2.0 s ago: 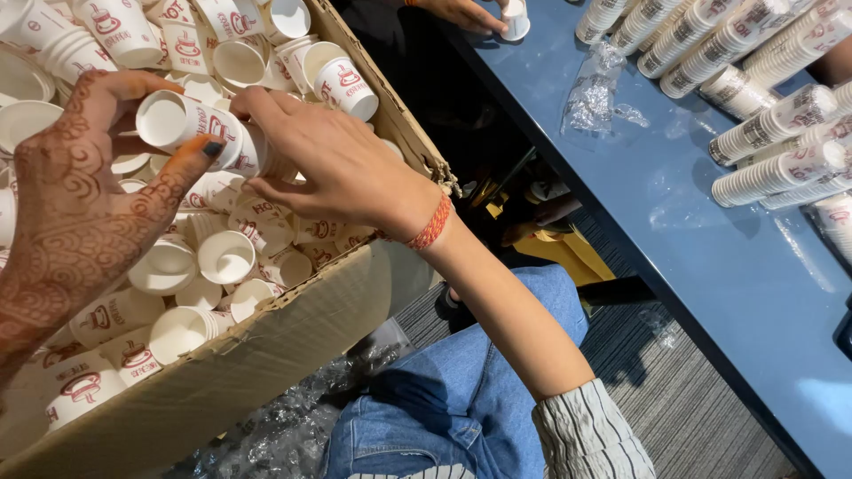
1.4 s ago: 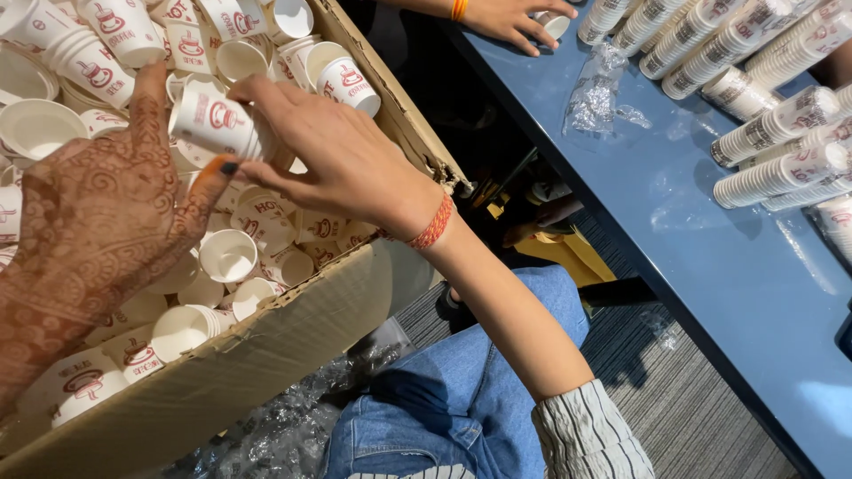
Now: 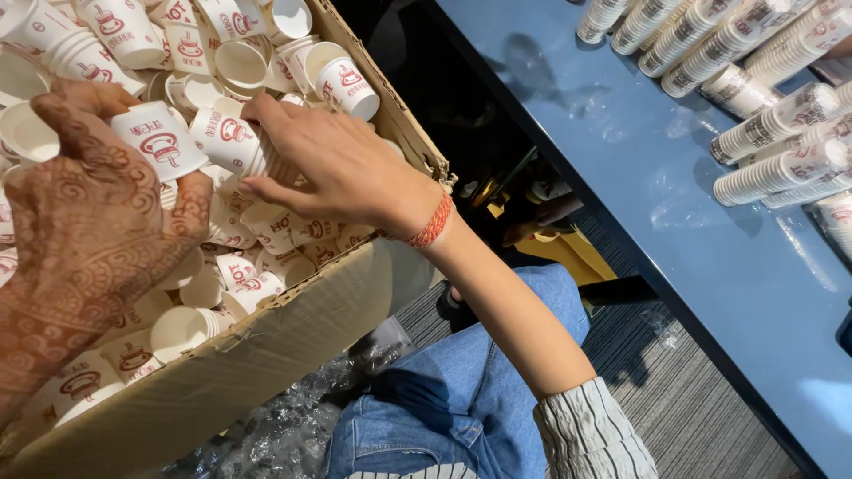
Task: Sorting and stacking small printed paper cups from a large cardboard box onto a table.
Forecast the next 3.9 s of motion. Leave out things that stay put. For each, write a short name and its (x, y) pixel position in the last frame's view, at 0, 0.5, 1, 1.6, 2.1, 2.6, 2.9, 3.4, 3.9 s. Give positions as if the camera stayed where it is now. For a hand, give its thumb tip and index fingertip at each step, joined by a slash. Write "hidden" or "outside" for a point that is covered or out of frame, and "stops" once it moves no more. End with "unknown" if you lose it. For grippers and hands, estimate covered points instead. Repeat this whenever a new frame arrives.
white paper cup with red print: (160, 140) (179, 134) (218, 126) hidden hidden hidden hidden hidden hidden
white paper cup with red print: hidden hidden (125, 105) (236, 121) (252, 118) (238, 132) stops
white paper cup with red print: hidden hidden hidden hidden (130, 205) (137, 132) (122, 122) (153, 116) (124, 110)
left hand: (184, 183)/(132, 101) (237, 183)/(117, 94) (219, 186)/(122, 94) (220, 217)/(195, 115) (216, 284)/(174, 225) (173, 152)/(116, 115) (169, 143)/(67, 80) (195, 162)/(135, 101) (193, 162)/(118, 94)
right hand: (245, 182)/(259, 112) (241, 186)/(242, 114) (242, 172)/(250, 93) (241, 174)/(246, 80) (269, 168)/(282, 103) (260, 182)/(265, 109) (258, 182)/(255, 93) (256, 180)/(253, 99) (262, 181)/(266, 115)

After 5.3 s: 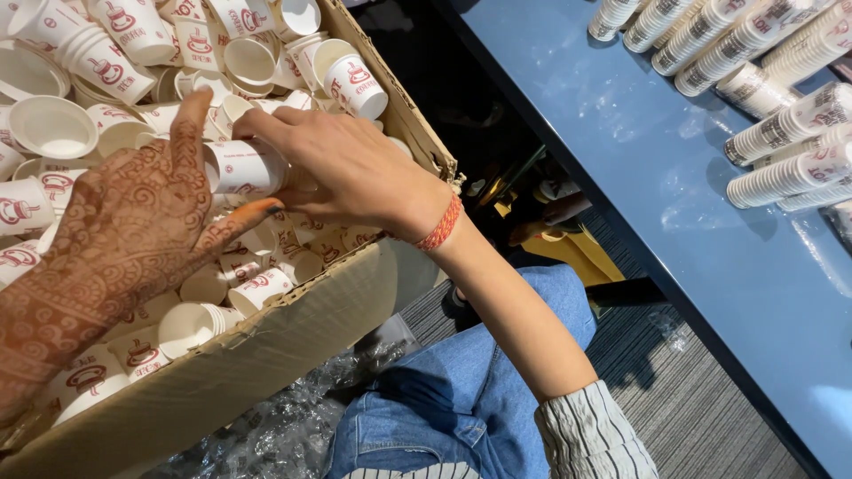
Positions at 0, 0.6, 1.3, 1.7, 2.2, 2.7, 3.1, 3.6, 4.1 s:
stack of nested paper cups: (280, 168) (277, 161) (274, 157) (265, 158) (262, 140) (265, 146) (262, 148) (252, 146) (247, 139)
white paper cup with red print: (241, 166) (242, 153) (246, 146) hidden hidden hidden hidden hidden hidden
white paper cup with red print: hidden hidden (181, 128) (221, 149) (218, 121) (226, 133) (223, 136) hidden hidden
white paper cup with red print: hidden hidden hidden hidden hidden (155, 164) (137, 119) (184, 127) (189, 112)
left hand: (103, 193)/(72, 143) (215, 221)/(192, 194) (196, 149)/(153, 94) (229, 172)/(197, 110) (215, 200)/(195, 129) (173, 220)/(169, 175) (164, 160)/(116, 112) (209, 162)/(154, 91) (205, 147)/(162, 61)
right hand: (279, 205)/(245, 128) (276, 188)/(272, 130) (275, 185)/(284, 136) (262, 193)/(249, 120) (246, 172)/(248, 91) (255, 177)/(261, 106) (251, 178)/(257, 107) (245, 183)/(243, 106) (245, 172)/(247, 100)

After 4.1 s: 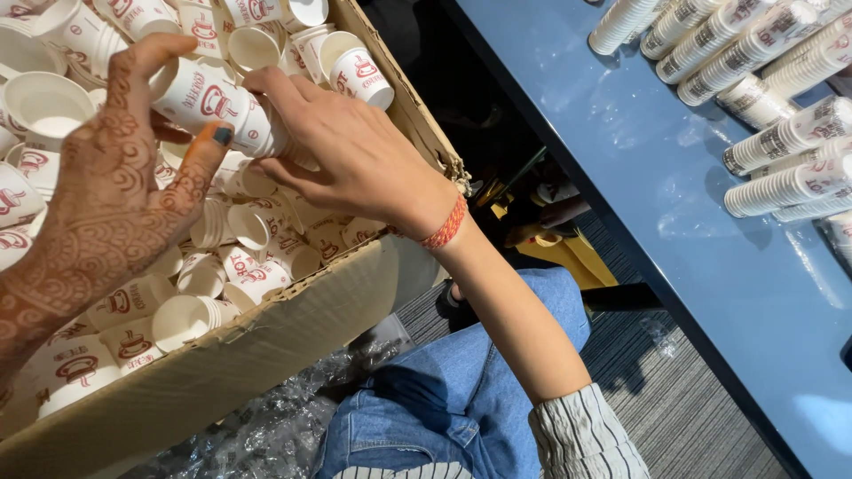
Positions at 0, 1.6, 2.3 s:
white paper cup with red print: (200, 100) (225, 95) (227, 99)
right hand: (255, 163)/(261, 90) (250, 157)/(272, 87) (249, 160)/(276, 98)

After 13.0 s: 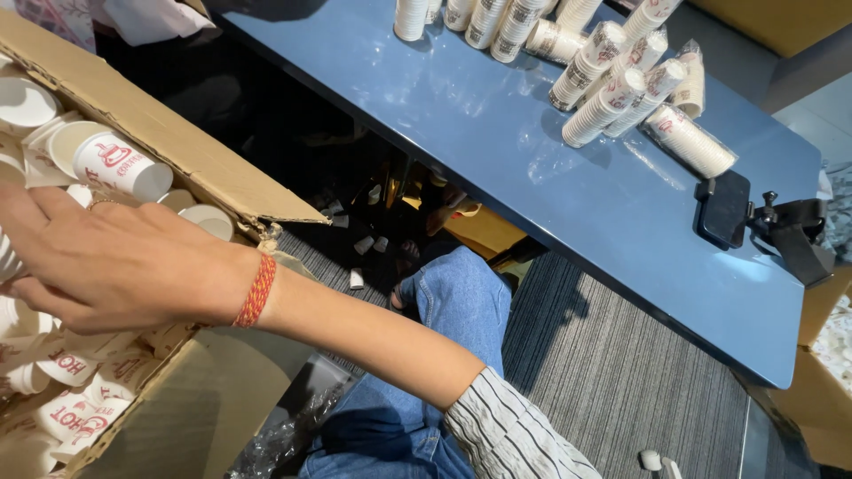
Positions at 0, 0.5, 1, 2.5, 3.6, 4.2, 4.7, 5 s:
stack of nested paper cups: (7, 255) outside outside outside outside outside outside outside
right hand: (17, 284)/outside (7, 297)/outside outside outside outside outside outside outside

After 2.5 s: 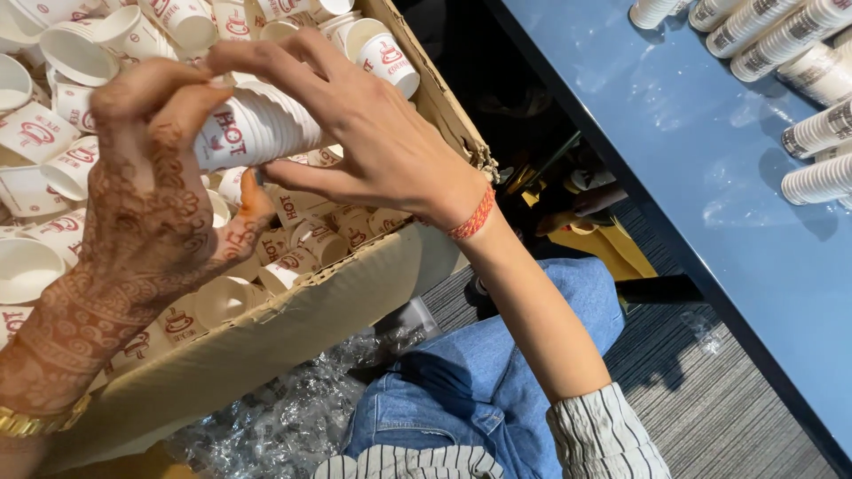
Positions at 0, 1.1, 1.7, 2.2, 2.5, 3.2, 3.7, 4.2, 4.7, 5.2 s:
stack of nested paper cups: (266, 125) (266, 71) (219, 103) (200, 103) (181, 109) (156, 104) (158, 108) (160, 112) (166, 113) (173, 114)
small white paper cup: hidden (261, 170) (232, 182) hidden hidden hidden hidden hidden hidden hidden
left hand: (242, 170)/(224, 90) (255, 199)/(235, 84) (183, 165)/(220, 85) (49, 68)/(162, 58) (129, 85)/(198, 50) (1, 35)/(180, 25) (19, 60)/(188, 26) (29, 54)/(193, 35) (36, 55)/(184, 45) (40, 41)/(201, 39)
right hand: (280, 166)/(239, 64) (267, 78)/outside (228, 135)/(225, 19) (236, 156)/(211, 30) (236, 180)/(190, 37) (242, 160)/(201, 50) (240, 154)/(199, 52) (234, 152)/(199, 59) (232, 146)/(199, 61) (229, 138)/(193, 58)

